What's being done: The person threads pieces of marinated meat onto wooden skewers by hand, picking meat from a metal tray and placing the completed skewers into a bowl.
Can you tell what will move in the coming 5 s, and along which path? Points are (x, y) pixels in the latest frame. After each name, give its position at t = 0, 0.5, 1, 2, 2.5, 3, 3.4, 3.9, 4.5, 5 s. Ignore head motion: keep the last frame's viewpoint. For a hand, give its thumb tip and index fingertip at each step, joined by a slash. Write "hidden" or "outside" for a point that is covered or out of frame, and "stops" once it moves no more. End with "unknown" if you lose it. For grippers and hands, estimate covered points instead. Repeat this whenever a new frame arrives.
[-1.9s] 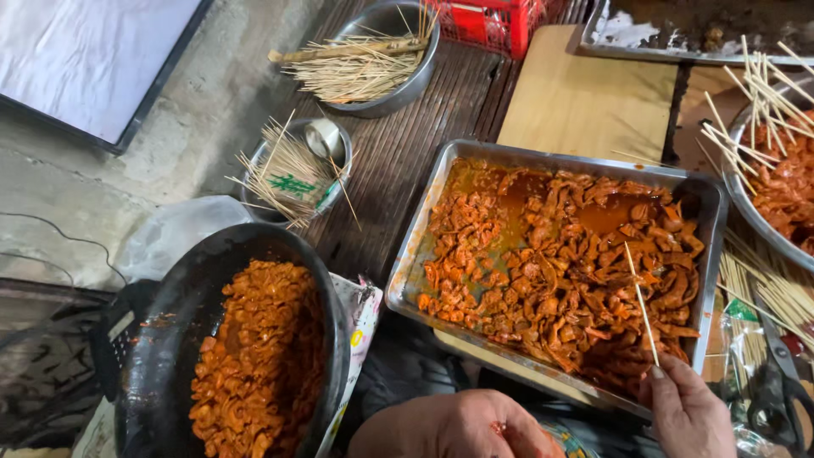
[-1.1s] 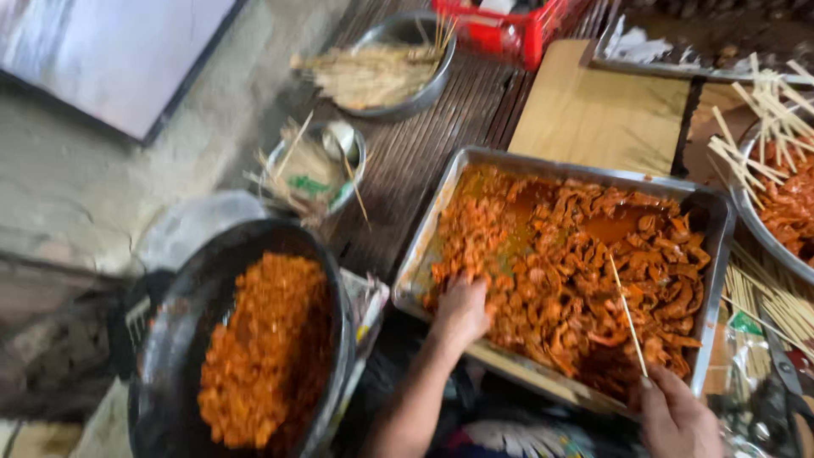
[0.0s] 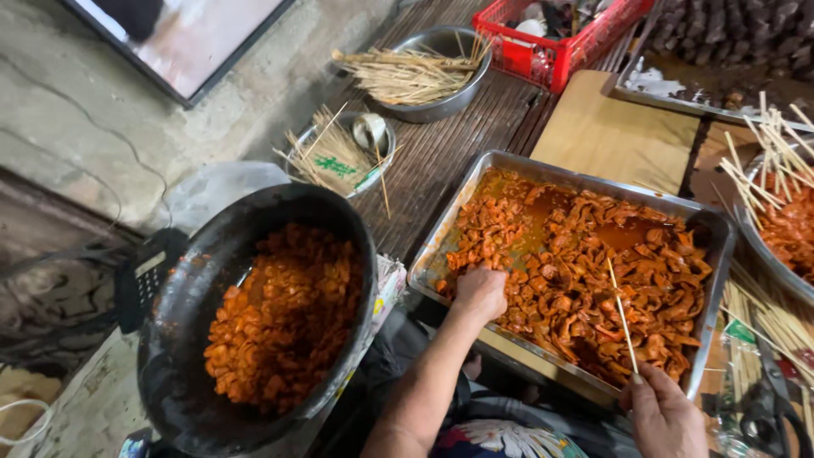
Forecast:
wooden skewer: (623, 318) (596, 305) (585, 307) (604, 312) (625, 310) (649, 309) (655, 311) (600, 298) (585, 320) (579, 312)
left hand: (496, 292)/(501, 283) (494, 299)/(500, 287) (495, 301)/(499, 288) (480, 283)/(481, 279) (477, 235)/(478, 230) (559, 236)/(564, 228) (580, 236)/(582, 230) (571, 245)/(578, 243) (558, 274)/(570, 253) (483, 246)/(485, 232)
right hand: (639, 380)/(635, 367) (618, 358)/(615, 346) (612, 363)/(606, 347) (626, 366)/(617, 368) (645, 365)/(635, 357) (665, 367)/(654, 359) (670, 370)/(658, 363) (625, 353)/(614, 346) (604, 364)/(591, 361) (599, 359)/(588, 356)

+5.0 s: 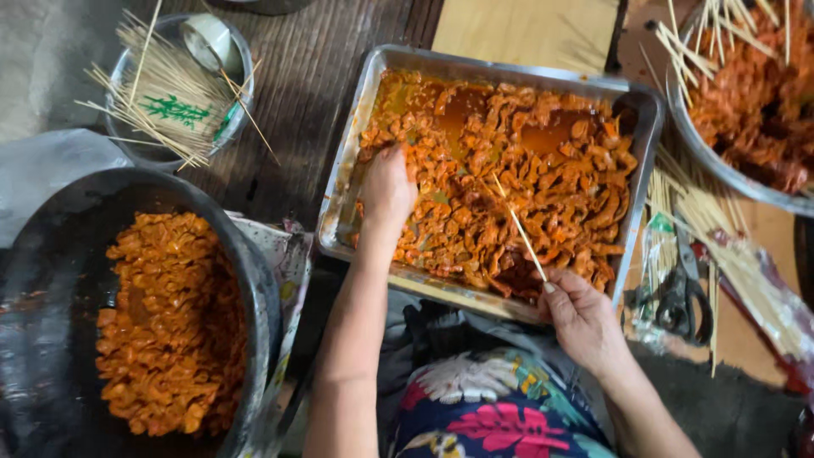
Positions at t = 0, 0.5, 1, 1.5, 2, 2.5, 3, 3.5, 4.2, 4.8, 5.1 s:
wooden skewer: (524, 235) (466, 241) (439, 241) (438, 236) (441, 243) (442, 247) (452, 247) (458, 239) (473, 253) (543, 191) (556, 221)
curled piece of marinated meat: hidden (415, 179) (397, 194) (403, 199) (409, 202) (406, 212) (410, 211) (431, 204) (511, 155) (597, 104) (559, 129)
left hand: (409, 167)/(408, 149) (401, 167)/(403, 154) (385, 192)/(397, 178) (379, 210)/(383, 193) (388, 191)/(395, 180) (380, 196)/(374, 182) (372, 191)/(364, 178) (424, 224)/(420, 198) (455, 294)/(472, 286) (417, 285)/(431, 277) (386, 236)/(390, 219)
right hand: (548, 285)/(535, 281) (503, 290)/(490, 281) (474, 283)/(459, 279) (465, 272)/(449, 273) (467, 279)/(454, 278) (471, 281)/(456, 283) (482, 281)/(468, 285) (483, 272)/(469, 275) (488, 263)/(469, 265) (538, 191)/(525, 195) (555, 231)/(544, 241)

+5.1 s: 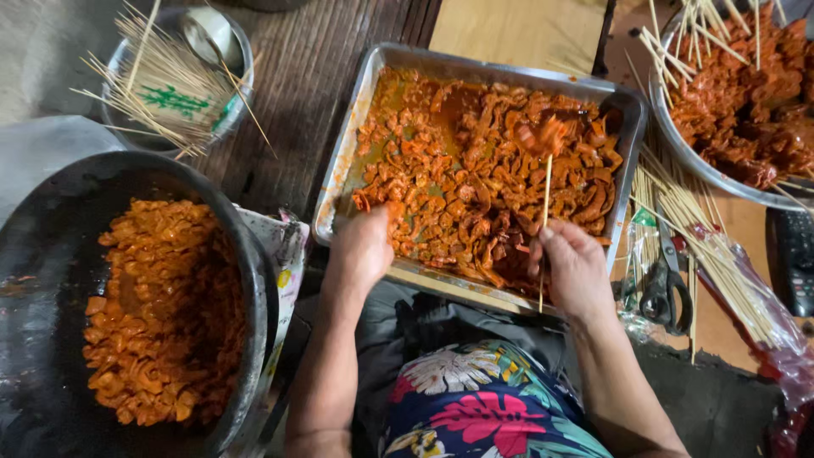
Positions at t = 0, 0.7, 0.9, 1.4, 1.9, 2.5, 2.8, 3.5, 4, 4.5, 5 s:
wooden skewer: (546, 223) (557, 286) (558, 285) (559, 292) (549, 268) (513, 282) (504, 283) (499, 281) (480, 277) (499, 240) (550, 223)
curled piece of marinated meat: (549, 135) (540, 212) (539, 216) (532, 219) (530, 194) (485, 213) (475, 217) (467, 229) (483, 234) (497, 240) (551, 227)
left hand: (380, 236)/(384, 219) (414, 181)/(419, 175) (387, 140)/(390, 128) (397, 130)/(406, 111) (452, 199)/(456, 199) (463, 193)/(471, 180) (455, 198)/(460, 181) (448, 221)/(466, 204) (441, 234)/(457, 218) (483, 213)/(491, 188) (479, 148)/(469, 146)
right hand: (544, 232)/(534, 241) (563, 295)/(547, 300) (566, 299)/(552, 306) (568, 300)/(551, 306) (561, 277)/(546, 283) (523, 288)/(510, 294) (514, 293)/(501, 297) (515, 298)/(498, 304) (499, 299)/(486, 306) (517, 275)/(502, 279) (567, 272)/(561, 293)

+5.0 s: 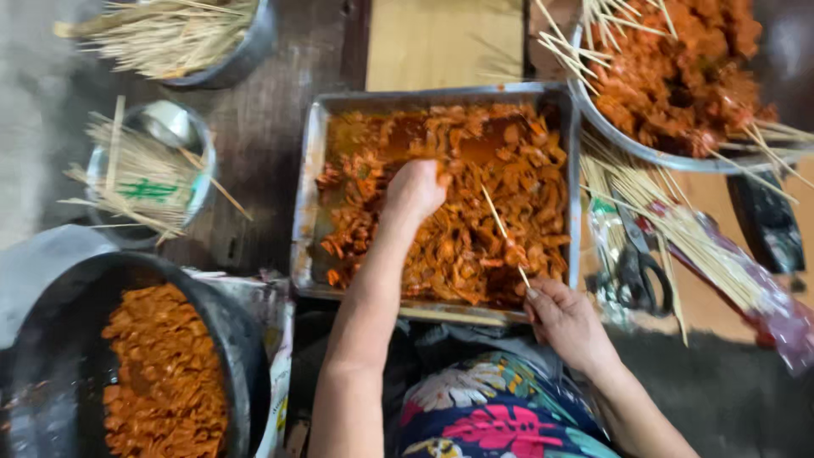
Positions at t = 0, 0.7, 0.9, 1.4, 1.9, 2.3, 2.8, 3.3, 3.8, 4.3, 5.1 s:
wooden skewer: (513, 252) (514, 245) (501, 245) (461, 260) (437, 269) (422, 281) (424, 286) (421, 281) (449, 273) (496, 250) (463, 261)
curled piece of marinated meat: (515, 256) (520, 257) (507, 258) (467, 272) (445, 280) (431, 291) (433, 296) (429, 288) (459, 282) (503, 263) (472, 274)
small piece of marinated meat: hidden (444, 155) (429, 175) (392, 217) (363, 249) (369, 233) (372, 240) (372, 242) (433, 253) (485, 231) (443, 245)
left hand: (441, 187)/(432, 186) (453, 169)/(448, 164) (438, 185)/(440, 179) (392, 219)/(397, 206) (369, 235)/(368, 214) (374, 242)/(368, 225) (375, 246)/(368, 229) (377, 251)/(373, 235) (401, 254)/(406, 235) (405, 154)/(401, 147) (396, 196)/(396, 184)
right hand: (536, 298)/(535, 320) (536, 299)/(527, 309) (522, 301)/(514, 311) (489, 309)/(479, 316) (469, 316)/(467, 329) (456, 325)/(448, 331) (461, 329)/(451, 332) (454, 322)/(443, 331) (482, 311)/(471, 317) (522, 297)/(510, 301) (495, 306)/(484, 312)

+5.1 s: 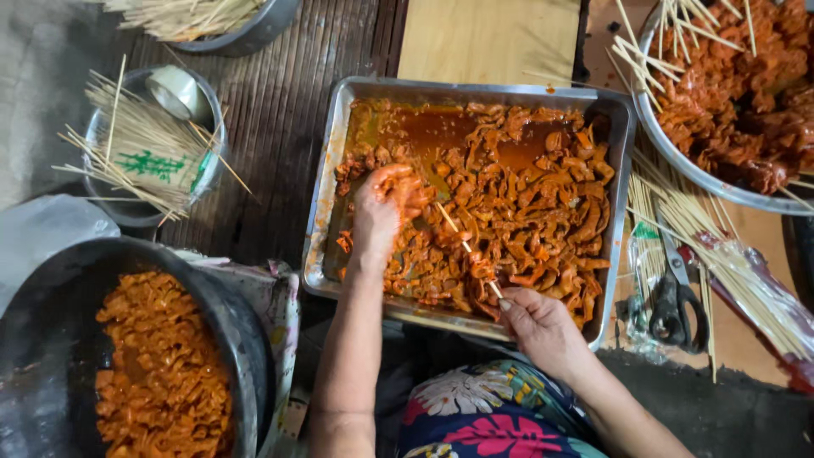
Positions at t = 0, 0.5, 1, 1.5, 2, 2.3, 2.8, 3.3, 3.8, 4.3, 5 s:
wooden skewer: (472, 254) (516, 259) (473, 260) (441, 260) (431, 269) (429, 272) (428, 278) (425, 266) (420, 275) (425, 283) (526, 254)
curled piece of marinated meat: (482, 268) (526, 274) (483, 275) (452, 272) (444, 283) (440, 283) (427, 276) (430, 271) (426, 281) (431, 289) (535, 269)
small piece of marinated meat: (452, 237) (509, 242) (460, 244) (428, 242) (418, 257) (414, 257) hidden hidden hidden hidden hidden
strip of marinated meat: hidden hidden (370, 191) (379, 207) (380, 223) (380, 226) (399, 242) (400, 238) (389, 242) (396, 256) (522, 246)
left hand: (401, 183)/(401, 170) (424, 191)/(431, 189) (374, 189)/(374, 174) (363, 208)/(369, 193) (360, 212)/(365, 200) (370, 217)/(369, 204) (380, 234)/(384, 218) (379, 234)/(395, 236) (363, 229)/(370, 214) (385, 257)/(392, 236) (474, 230)/(459, 221)
right hand: (506, 304)/(494, 309) (549, 317)/(535, 317) (508, 312)/(497, 310) (478, 307)/(468, 314) (472, 313)/(463, 321) (469, 315)/(456, 322) (453, 306)/(442, 316) (456, 300)/(445, 308) (456, 308)/(445, 318) (462, 316)/(448, 325) (558, 304)/(544, 311)

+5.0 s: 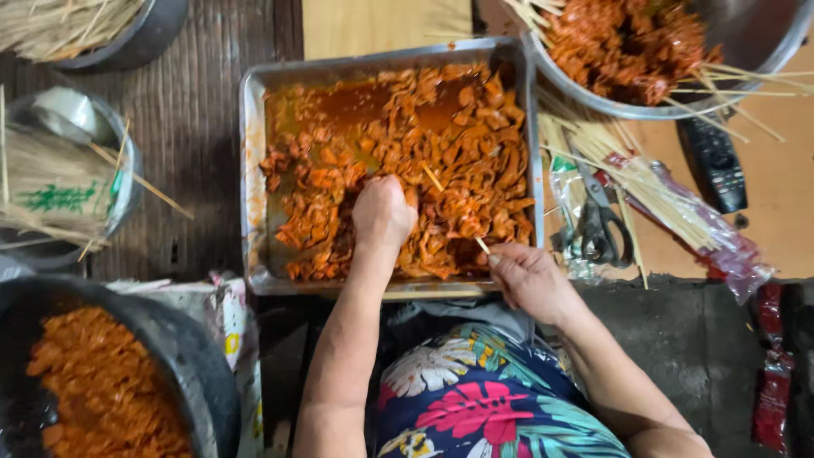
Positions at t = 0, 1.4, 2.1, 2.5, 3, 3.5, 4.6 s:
wooden skewer: (459, 214) (409, 234) (412, 222) (417, 221) (372, 221) (362, 234) (345, 240)
curled piece of marinated meat: (469, 226) (421, 243) (426, 234) (429, 234) (388, 233) (376, 243) (357, 244)
strip of marinated meat: (454, 206) (402, 227) (407, 218) (412, 216) (365, 215) (353, 227) (336, 229)
chunk of marinated meat: hidden hidden hidden hidden (295, 184) (303, 207) (302, 203)
left hand: (409, 199)/(395, 193) (361, 201)/(359, 189) (306, 195)/(306, 179) (302, 153)/(296, 143) (293, 175)/(290, 156) (307, 201)/(307, 184) (294, 198)/(303, 187)
right hand: (495, 256)/(484, 265) (450, 271)/(439, 280) (452, 260)/(448, 272) (457, 259)/(449, 269) (418, 259)/(409, 271) (410, 271)/(400, 283) (386, 267)/(378, 279)

